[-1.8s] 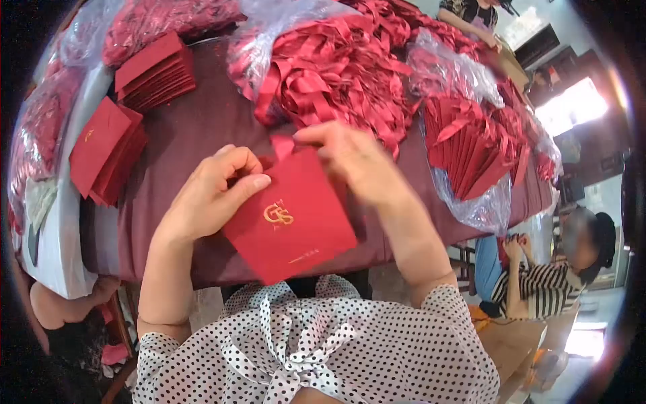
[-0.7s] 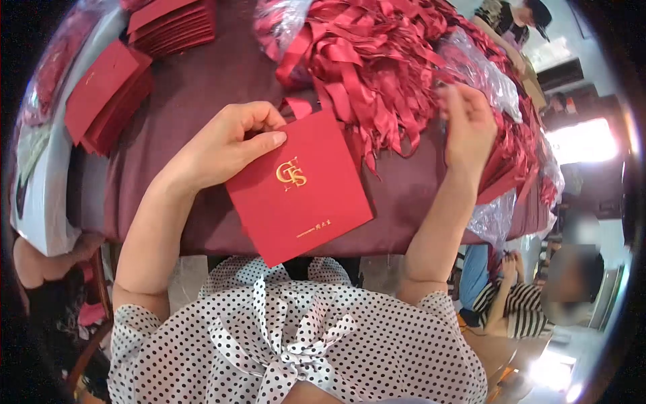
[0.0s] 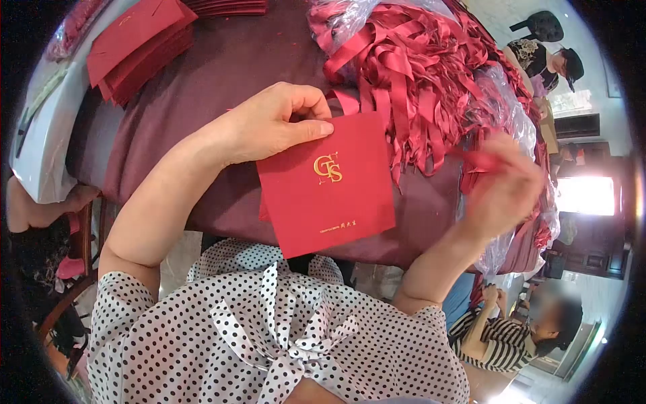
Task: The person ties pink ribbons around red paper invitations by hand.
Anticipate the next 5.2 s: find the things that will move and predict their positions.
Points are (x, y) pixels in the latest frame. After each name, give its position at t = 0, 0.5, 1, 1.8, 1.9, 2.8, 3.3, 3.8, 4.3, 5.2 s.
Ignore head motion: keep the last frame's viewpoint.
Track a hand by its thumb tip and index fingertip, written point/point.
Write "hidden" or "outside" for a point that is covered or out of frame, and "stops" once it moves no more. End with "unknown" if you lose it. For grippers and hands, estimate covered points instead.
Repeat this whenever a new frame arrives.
red paper bag with gold logo: (326, 184) (323, 189) (322, 191) (307, 221) (306, 221) (290, 172) (321, 167) (343, 168) (337, 177) (339, 179)
pink satin ribbon: (476, 159) (389, 150) (362, 150) hidden hidden (343, 174) (425, 138) (427, 145) (376, 111) (359, 142)
left hand: (330, 130)/(321, 133) (327, 136)/(316, 133) (328, 141)/(329, 131) (324, 169)/(327, 163) (321, 172)/(320, 168) (278, 35)/(295, 16) (307, 122)/(279, 107) (324, 101)/(317, 116) (335, 98)/(334, 115) (333, 106)/(327, 123)
right hand: (500, 160)/(506, 144) (367, 141)/(370, 128) (360, 149)/(361, 145) (340, 179)/(345, 165) (339, 182)/(346, 168) (354, 152)/(366, 145) (513, 206)/(491, 182) (477, 152)/(475, 136) (350, 139)/(351, 131) (344, 137)/(350, 131)

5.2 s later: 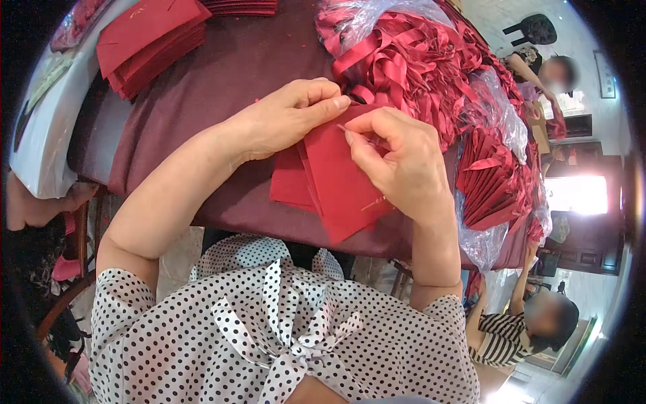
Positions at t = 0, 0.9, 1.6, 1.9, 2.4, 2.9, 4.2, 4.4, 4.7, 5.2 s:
red paper bag with gold logo: (350, 174) (349, 169) (355, 195) (345, 211) (389, 220) (525, 225) hidden hidden hidden hidden
red paper bag with gold logo: (291, 180) (291, 180) (291, 180) (291, 180) (291, 180) (291, 180) (338, 161) (339, 162) (336, 169) (327, 175)
pink satin ribbon: (371, 139) (390, 116) (381, 145) (355, 188) (375, 154) hidden hidden hidden hidden hidden
pink satin ribbon: hidden hidden hidden hidden hidden hidden hidden hidden (411, 128) (486, 116)
left hand: (346, 106)/(339, 122) (336, 116)/(329, 112) (325, 162)/(326, 161) (332, 180)/(331, 173) (331, 100)/(339, 91) (343, 128)/(343, 124) (322, 130)/(332, 101) (321, 134)/(334, 105) (309, 137)/(310, 110) (324, 137)/(310, 123)
right hand: (358, 134)/(364, 129) (352, 153)/(352, 141) (345, 174)/(354, 157) (357, 190)/(364, 177) (390, 215)/(419, 197) (540, 236)/(541, 235) (498, 117)/(497, 112) (509, 134)/(510, 124) (422, 117)/(427, 107) (573, 193)/(580, 186)

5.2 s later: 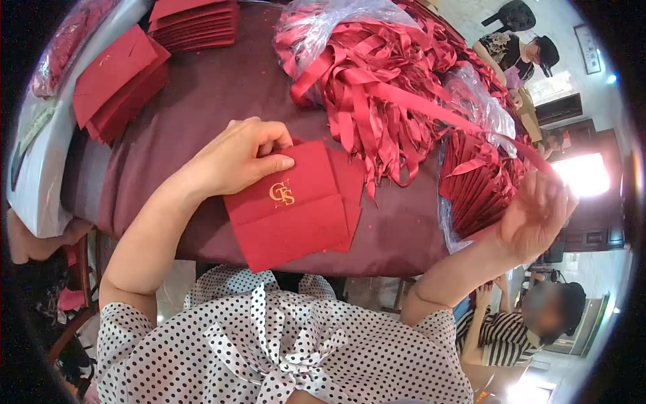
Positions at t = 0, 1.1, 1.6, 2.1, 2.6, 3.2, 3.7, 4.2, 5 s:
red paper bag with gold logo: (287, 206) (270, 207) (278, 213) (276, 211) (275, 216) (288, 234) (288, 235) (305, 199) (287, 185)
pink satin ribbon: (454, 119) (331, 164) (325, 166) (319, 168) (323, 164) (336, 185) (282, 146) (312, 134) (401, 173)
left hand: (284, 166)/(270, 154) (289, 151)/(290, 158) (291, 160)/(295, 156) (284, 155)/(287, 148) (285, 155)/(287, 153) (296, 181)/(295, 174) (241, 105)/(238, 97) (280, 165)/(265, 148) (270, 141)/(257, 128)
right hand: (563, 190)/(570, 182) (312, 164)/(315, 158) (315, 179)/(312, 170) (298, 162)/(304, 147) (297, 164)/(310, 140) (308, 187)/(319, 171) (313, 197)/(316, 176) (332, 169)/(345, 130) (472, 218)/(469, 205)

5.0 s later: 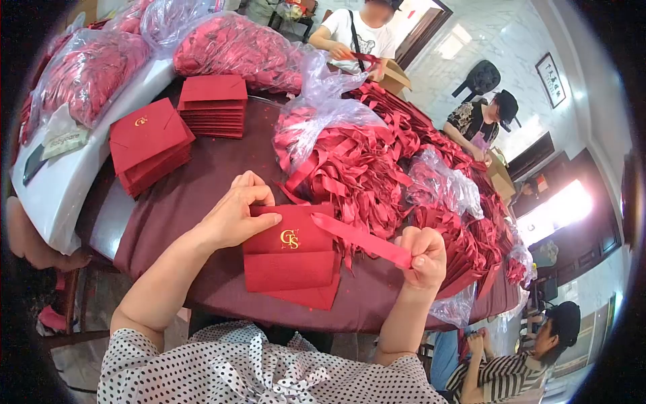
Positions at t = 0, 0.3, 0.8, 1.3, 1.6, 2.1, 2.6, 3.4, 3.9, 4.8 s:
red paper bag with gold logo: (290, 247) (290, 247) (296, 254) (288, 247) (287, 247) (289, 245) (294, 259) (294, 259) (287, 261) (293, 272)
pink satin ribbon: (363, 240) (372, 234) (366, 248) (311, 254) (314, 249) (311, 252) (310, 223) (322, 236) (307, 227) (278, 227)
left hand: (274, 220)/(265, 211) (279, 219)/(267, 209) (278, 224)/(263, 214) (275, 215)/(259, 207) (276, 204)/(269, 210) (274, 201)/(270, 209) (284, 212)/(286, 220) (290, 218)/(285, 225) (288, 220)/(281, 224) (247, 195)/(242, 191)
right hand: (415, 263)/(413, 256) (433, 247)/(425, 237) (466, 278)/(451, 270) (367, 234)/(367, 231) (317, 297)/(302, 289) (309, 306)/(301, 301) (305, 225)/(307, 221) (298, 234)/(301, 231) (285, 236)/(299, 227) (293, 277)/(310, 266)

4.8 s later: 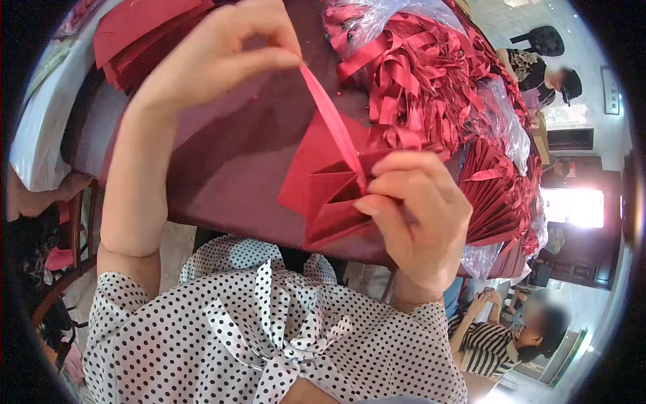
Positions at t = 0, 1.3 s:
red paper bag with gold logo: (348, 197) (319, 181)
pink satin ribbon: (333, 119) (352, 92)
left hand: (286, 67)/(277, 60) (336, 134)/(325, 119)
right hand: (348, 205)/(377, 192) (453, 103)/(451, 102)

